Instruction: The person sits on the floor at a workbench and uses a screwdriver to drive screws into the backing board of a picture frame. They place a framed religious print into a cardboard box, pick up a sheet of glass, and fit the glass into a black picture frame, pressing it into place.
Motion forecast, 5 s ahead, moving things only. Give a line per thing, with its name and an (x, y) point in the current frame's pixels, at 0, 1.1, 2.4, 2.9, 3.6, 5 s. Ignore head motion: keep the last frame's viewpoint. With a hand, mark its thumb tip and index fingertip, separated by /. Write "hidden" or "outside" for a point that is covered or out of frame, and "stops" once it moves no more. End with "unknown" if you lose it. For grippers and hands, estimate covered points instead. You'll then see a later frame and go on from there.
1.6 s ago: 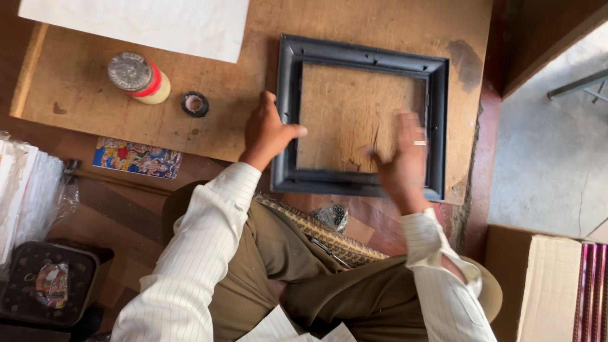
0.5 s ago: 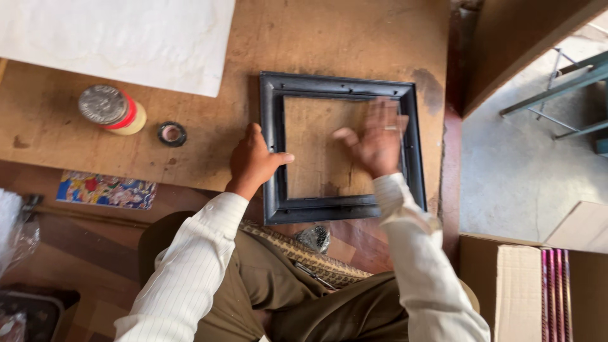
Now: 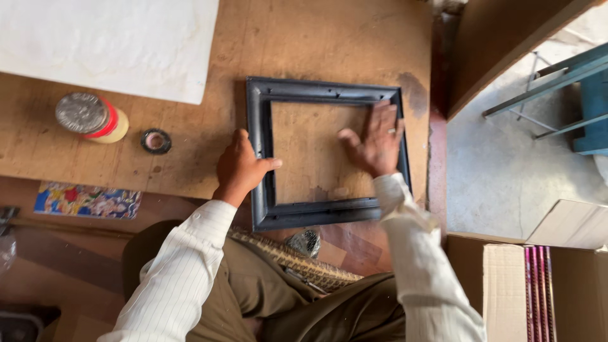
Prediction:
black picture frame: (326, 152) (338, 148) (331, 146) stops
powder shaker jar with red band and metal lid: (93, 118) (93, 118) (381, 152) (367, 146) (133, 144) (40, 144)
left hand: (279, 163)/(245, 136) (287, 138)/(259, 122) (268, 165)/(250, 148) (283, 172)/(272, 158) (155, 160)/(115, 128) (285, 155)/(250, 110)
right hand: (330, 138)/(370, 96) (314, 218)/(321, 184) (379, 142)/(390, 134) (366, 140)/(381, 130) (325, 188)/(355, 149) (304, 196)/(335, 143)

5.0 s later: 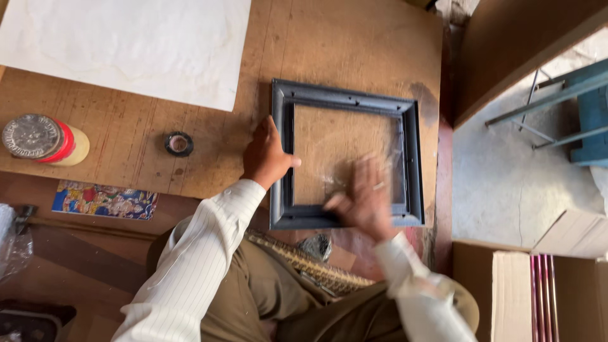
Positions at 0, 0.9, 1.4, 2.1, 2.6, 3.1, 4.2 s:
left hand: (298, 160)/(265, 114) (294, 163)/(263, 117) (294, 165)/(265, 119) (293, 165)/(291, 126) (295, 164)/(294, 124) stops
right hand: (318, 201)/(349, 150) (298, 192)/(322, 142) (320, 165)/(355, 124) (354, 142)/(400, 126) (318, 178)/(357, 143) (320, 162)/(357, 122) (326, 159)/(367, 122)

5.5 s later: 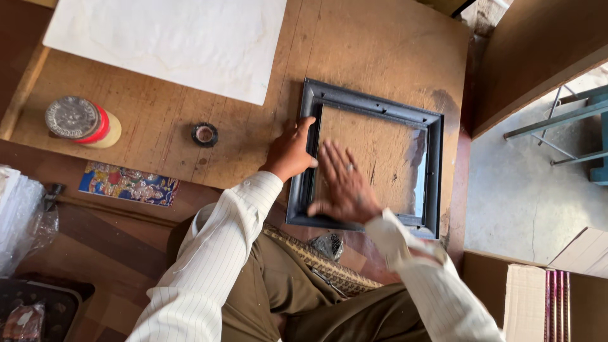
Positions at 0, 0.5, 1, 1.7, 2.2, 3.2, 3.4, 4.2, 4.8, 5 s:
left hand: (312, 157)/(310, 117) (308, 149)/(321, 121) (318, 172)/(320, 117) (315, 172)/(319, 116) (312, 172)/(314, 120) (314, 170)/(319, 115) stops
right hand: (308, 213)/(324, 146) (310, 180)/(329, 123) (297, 253)/(325, 197) (315, 177)/(355, 137) (375, 147)/(423, 140) (344, 169)/(391, 141) (298, 179)/(329, 129) (361, 146)/(403, 117) (356, 202)/(397, 172) (395, 192)/(423, 181)

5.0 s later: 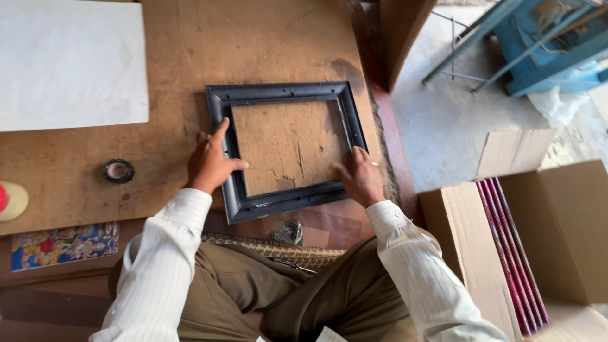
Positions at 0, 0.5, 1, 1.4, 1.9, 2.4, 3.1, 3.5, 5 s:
clear glass sheet: (290, 149) (285, 149) (306, 135) (323, 125) (297, 147) (297, 144) (293, 145) stops
left hand: (247, 168)/(228, 120) (240, 163)/(231, 149) (243, 144)/(235, 131) (210, 116)/(228, 116) (242, 159)/(240, 147) (250, 162)/(245, 152) (243, 167)/(235, 151) (233, 156)/(204, 130) (244, 158)/(211, 134)
right hand: (333, 163)/(357, 144) (336, 141)/(342, 134) (370, 132)/(373, 121) (403, 138)/(407, 129) (364, 139)/(356, 132) (359, 136)/(354, 130) (340, 148)/(347, 136) (360, 151)/(365, 142) (252, 172)/(264, 122)

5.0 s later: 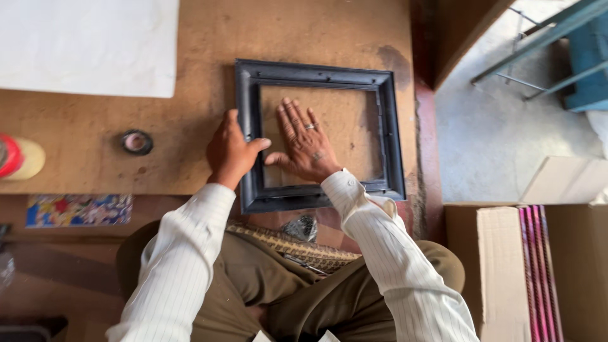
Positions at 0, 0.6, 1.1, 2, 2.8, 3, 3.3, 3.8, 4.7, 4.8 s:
left hand: (268, 142)/(237, 112) (268, 144)/(236, 116) (268, 143)/(238, 117) (277, 141)/(244, 107) (280, 146)/(259, 94) (273, 141)/(272, 102) (268, 134)/(273, 103) (277, 162)/(269, 103) stops
right hand: (274, 158)/(294, 106) (312, 140)/(346, 98) (331, 122)/(368, 90) (267, 170)/(272, 100) (269, 150)/(275, 85) (266, 149)/(278, 90) (258, 199)/(279, 135) (299, 231)/(327, 179) (345, 143)/(385, 121) (348, 144)/(389, 126)

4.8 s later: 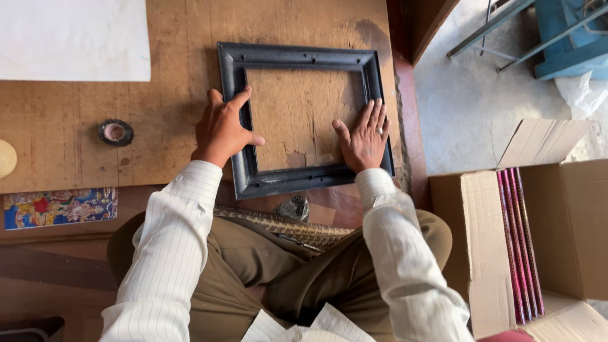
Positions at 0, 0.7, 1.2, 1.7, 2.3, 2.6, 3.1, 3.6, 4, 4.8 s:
right hand: (332, 123)/(371, 102) (319, 167)/(364, 150) (313, 168)/(360, 152) (310, 172)/(357, 153) (310, 167)/(357, 145) (308, 164)/(354, 141) (260, 175)/(298, 129) (296, 138)/(335, 99) (318, 102)/(358, 70) (241, 218)/(262, 154)

